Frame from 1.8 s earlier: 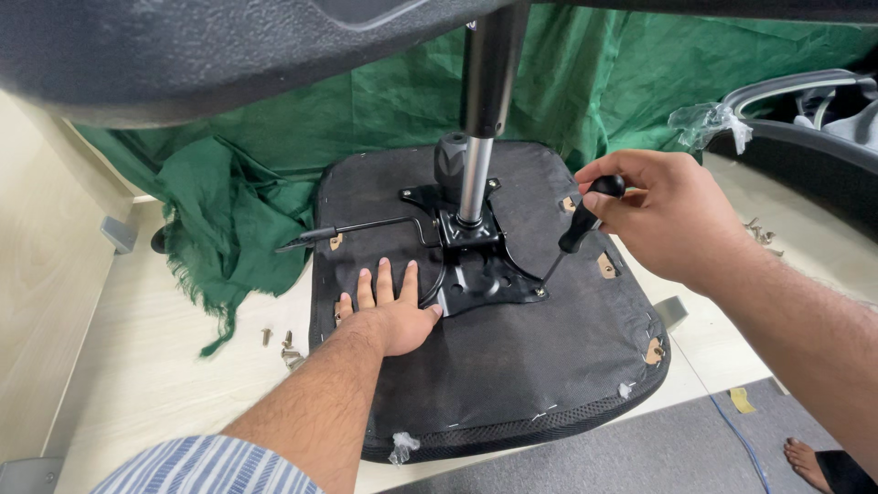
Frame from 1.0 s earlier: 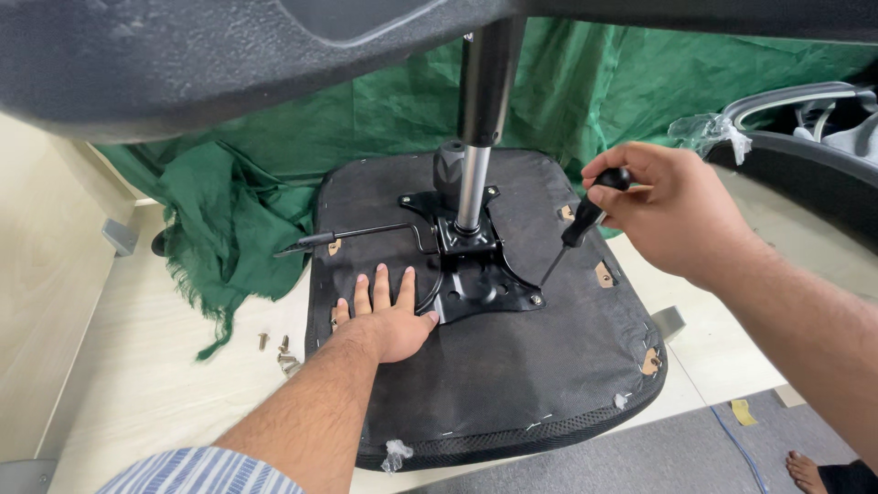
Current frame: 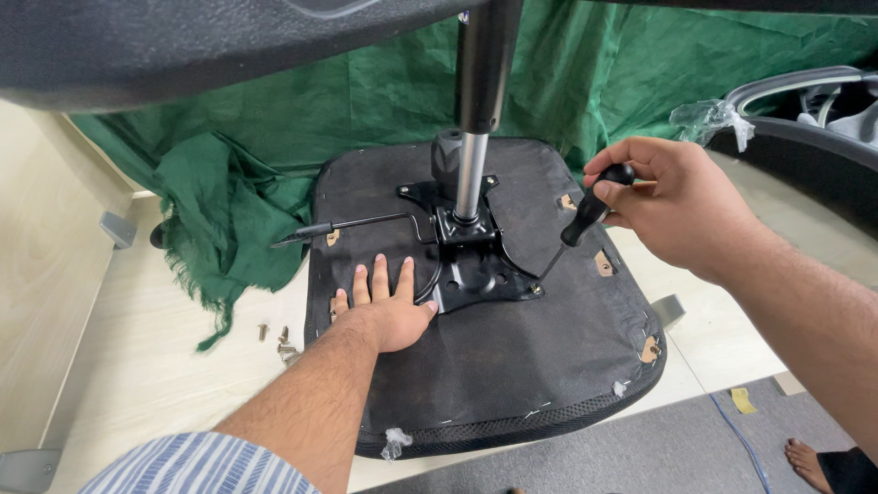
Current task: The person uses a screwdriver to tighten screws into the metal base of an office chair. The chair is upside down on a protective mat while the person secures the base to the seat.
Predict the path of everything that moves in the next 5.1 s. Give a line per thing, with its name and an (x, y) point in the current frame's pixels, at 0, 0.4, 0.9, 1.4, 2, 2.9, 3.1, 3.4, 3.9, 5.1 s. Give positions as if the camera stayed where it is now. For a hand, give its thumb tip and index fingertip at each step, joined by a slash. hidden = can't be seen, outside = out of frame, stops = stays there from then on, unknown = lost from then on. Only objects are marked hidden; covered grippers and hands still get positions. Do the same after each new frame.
right hand: (595, 190)/(586, 183) (608, 188)/(594, 184) (598, 195)/(585, 177) (572, 203)/(567, 190) (555, 215)/(563, 194) (572, 190)/(588, 171) (572, 196)/(587, 175) (562, 205)/(584, 179) (582, 196)/(570, 167) (575, 198)/(570, 181)

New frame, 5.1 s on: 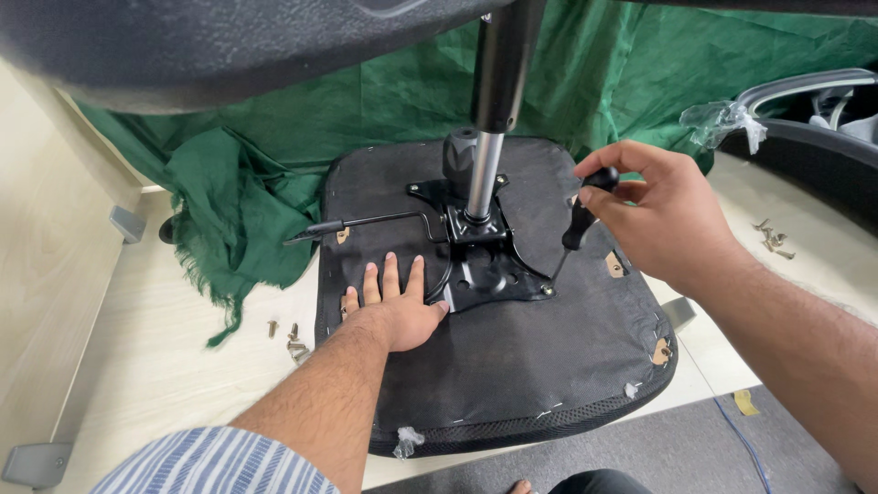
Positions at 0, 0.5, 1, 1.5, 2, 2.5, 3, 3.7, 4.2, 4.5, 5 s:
black-handled screwdriver: (575, 232) (580, 235) (588, 228) (579, 201) (571, 185) (580, 210) (591, 206) (645, 225) (585, 247) (560, 256) (564, 240)
small metal screw: (547, 291) (549, 293) (560, 285) (557, 262) (554, 244) (567, 265) (549, 278) stops
left hand: (446, 303)/(419, 261) (446, 304)/(418, 259) (445, 297)/(426, 250) (445, 286)/(421, 239) (453, 277)/(423, 236) (451, 293)/(427, 248) (540, 283)/(548, 262) (552, 280)/(550, 273) (560, 289)/(554, 277) stops
right hand: (591, 201)/(586, 183) (592, 202)/(592, 187) (590, 198)/(600, 185) (591, 170)/(582, 150) (576, 149)/(565, 121) (570, 187)/(576, 172) (605, 185)/(581, 163) (698, 178)/(700, 199) (605, 273)/(614, 250) (573, 287)/(575, 254) (573, 278)/(560, 231)

